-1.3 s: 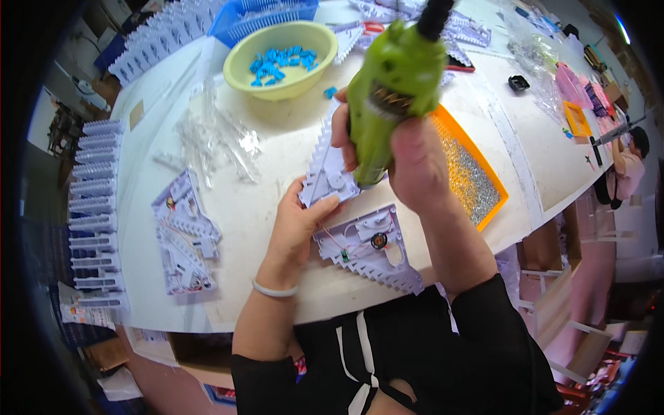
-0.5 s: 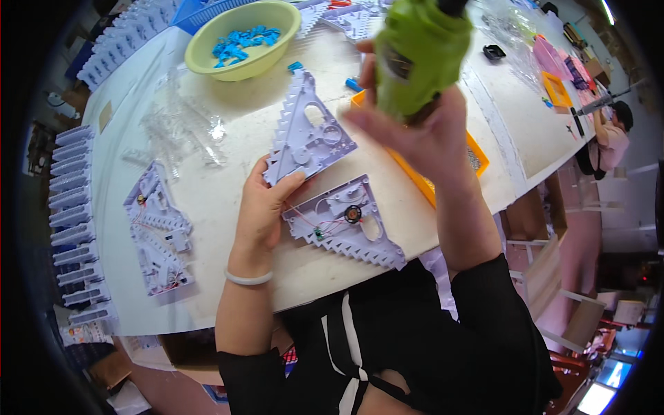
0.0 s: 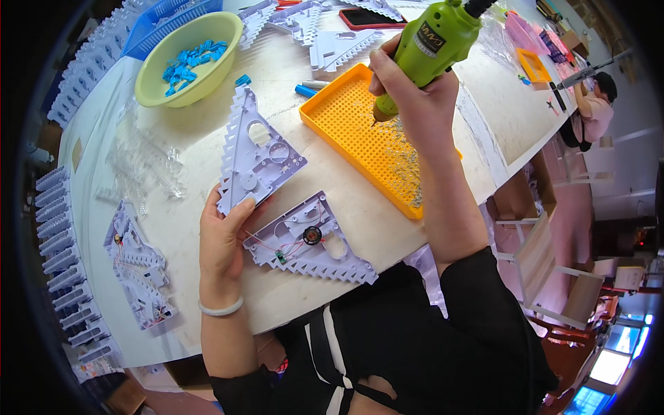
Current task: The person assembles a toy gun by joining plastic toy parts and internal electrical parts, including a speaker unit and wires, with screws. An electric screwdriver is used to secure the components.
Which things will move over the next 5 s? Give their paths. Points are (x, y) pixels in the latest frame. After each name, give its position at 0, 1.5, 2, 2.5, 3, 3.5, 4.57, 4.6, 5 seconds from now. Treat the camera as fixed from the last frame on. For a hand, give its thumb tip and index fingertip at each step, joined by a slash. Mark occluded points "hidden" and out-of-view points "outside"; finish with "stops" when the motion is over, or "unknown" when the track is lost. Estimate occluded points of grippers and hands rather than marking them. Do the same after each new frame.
green electric screwdriver: (427, 52) (394, 95) (372, 102) (376, 100) (374, 104) (373, 101) (333, 96) (334, 96) (223, 86)
lavender triangular toy gun shell half: (254, 156) (248, 160) (246, 163) (245, 162) (246, 163) (247, 164) (238, 166) (238, 167) (243, 203)
left hand: (252, 199)/(242, 177) (263, 196)/(252, 175) (263, 195)/(253, 175) (263, 195)/(253, 174) (266, 196)/(255, 174) stops
right hand: (377, 57)/(380, 53) (245, 146)/(254, 120) (239, 159)/(246, 138) (233, 163)/(240, 155) (245, 162)/(250, 153) (251, 160)/(251, 145) (214, 174)/(217, 161) (215, 173)/(218, 160) (160, 203)/(148, 153)

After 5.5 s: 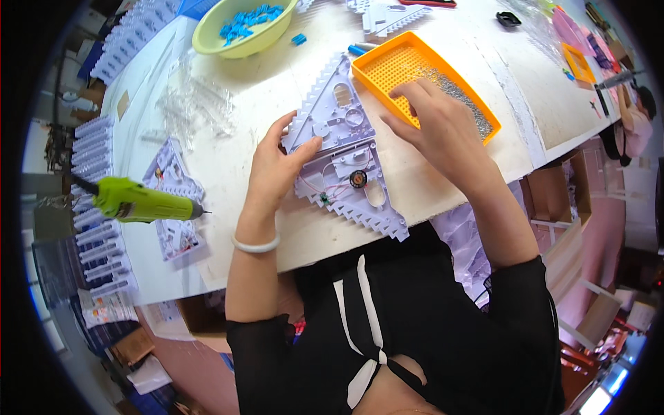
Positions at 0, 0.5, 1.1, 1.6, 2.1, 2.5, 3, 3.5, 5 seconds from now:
small round black speaker with wires: (358, 178) (358, 178) (367, 179) (366, 178) (364, 179) (365, 134) (349, 106) (357, 115) (355, 120)
left hand: (319, 142)/(298, 121) (310, 136)/(305, 115) (307, 118)/(306, 98) (331, 138)/(333, 120) (321, 142)/(326, 125) (359, 151)/(357, 131) (344, 120)/(341, 107) (351, 147)/(350, 133) (341, 136)/(347, 128)
right hand: (394, 117)/(399, 96) (435, 126)/(439, 118) (374, 183)/(371, 170) (375, 185)/(379, 174) (373, 184)/(367, 171) (373, 129)/(368, 126) (359, 114)/(364, 101) (365, 116)/(363, 109) (363, 122)/(359, 113)

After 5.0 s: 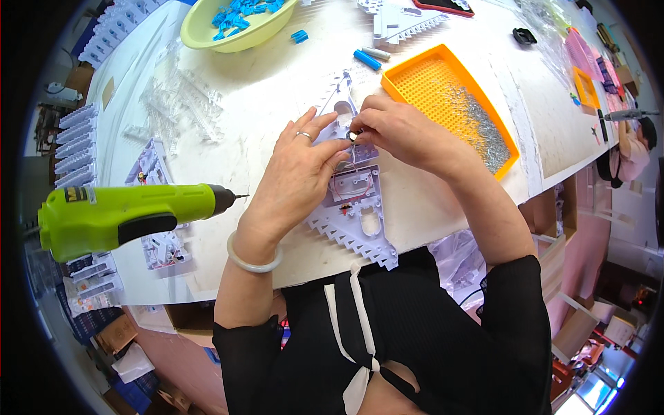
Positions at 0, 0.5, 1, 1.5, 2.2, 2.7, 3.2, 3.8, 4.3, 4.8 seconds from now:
small wired circuit board: (345, 209) (345, 209) (345, 209) (345, 209) (345, 209) (345, 209) (328, 192) hidden hidden (339, 190)
left hand: (338, 154)/(345, 145) (337, 156)/(345, 144) (336, 157)/(347, 144) (339, 162)/(346, 148) (320, 176)/(326, 171) (323, 169)/(324, 164) (309, 156)/(310, 150) (284, 182)/(281, 163) (311, 192)/(311, 178) (333, 195)/(333, 184)
right hand: (362, 138)/(358, 127) (364, 139)/(362, 129) (364, 139)/(363, 130) (361, 139)/(361, 132) (360, 172)/(364, 159) (358, 157)/(363, 154) (343, 204)/(342, 186) (327, 198)/(333, 187) (330, 195)/(334, 184) (371, 154)/(372, 144)

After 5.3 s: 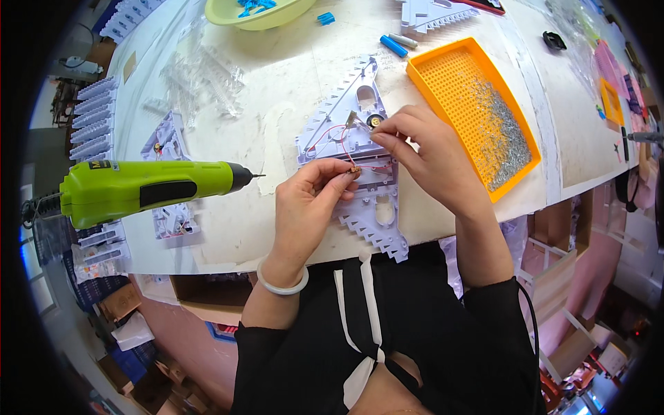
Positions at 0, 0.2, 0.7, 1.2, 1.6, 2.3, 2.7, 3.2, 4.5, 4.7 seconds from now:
small wired circuit board: (355, 170) (358, 164) (364, 167) (367, 159) (374, 152) (376, 151) (377, 139) (370, 143) (365, 140) (365, 139)
left hand: (347, 176)/(349, 168) (351, 171)/(353, 162) (359, 174)/(365, 157) (360, 167)/(362, 164) (364, 170)/(357, 158) (368, 160)/(370, 149) (358, 164)/(362, 152) (340, 165)/(349, 153) (344, 155)/(346, 141) (343, 157)/(349, 143)
right hand: (382, 143)/(384, 135) (382, 171)/(384, 159) (383, 168)/(384, 160) (384, 157)/(378, 150) (386, 150)/(392, 144) (389, 153)/(380, 136) (389, 143)/(388, 131) (386, 140)/(384, 132) (381, 145)/(385, 138) (381, 142)/(385, 135)

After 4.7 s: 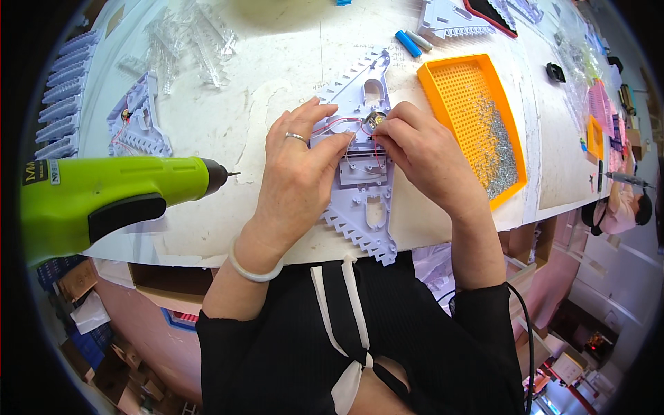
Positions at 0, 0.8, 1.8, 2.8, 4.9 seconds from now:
small wired circuit board: (371, 137) (371, 138) (374, 153) hidden hidden
left hand: (338, 151)/(348, 137) (352, 163)/(362, 140) (360, 176)/(362, 158) (342, 166)/(367, 153) (309, 301)/(328, 279)
right hand: (380, 141)/(386, 135) (395, 150)/(396, 136) (402, 173)/(390, 159) (371, 134)/(367, 113) (423, 126)/(424, 100)

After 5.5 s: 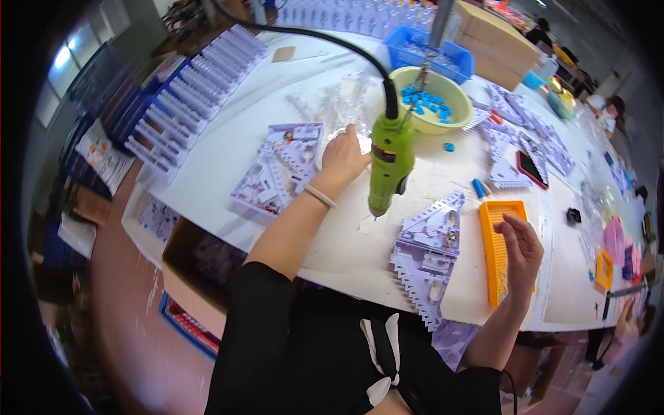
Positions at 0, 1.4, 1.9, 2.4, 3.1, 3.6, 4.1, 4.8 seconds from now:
clear serrated plastic strip: hidden (441, 260) (462, 181) (449, 191) (439, 201) (434, 200) (433, 206) (429, 206)
left hand: (368, 156)/(354, 135) (405, 277)/(424, 257) (451, 179)/(444, 150) (420, 203)/(420, 192) (417, 217)/(413, 205) (414, 215)/(413, 201) (415, 221)/(414, 206) (411, 223)/(413, 204)
right hand: (507, 228)/(507, 216) (483, 252)/(475, 236) (490, 204)/(493, 183) (482, 187)/(492, 182) (464, 187)/(464, 182) (459, 189)/(458, 185) (458, 194)/(458, 191) (454, 195)/(453, 194)

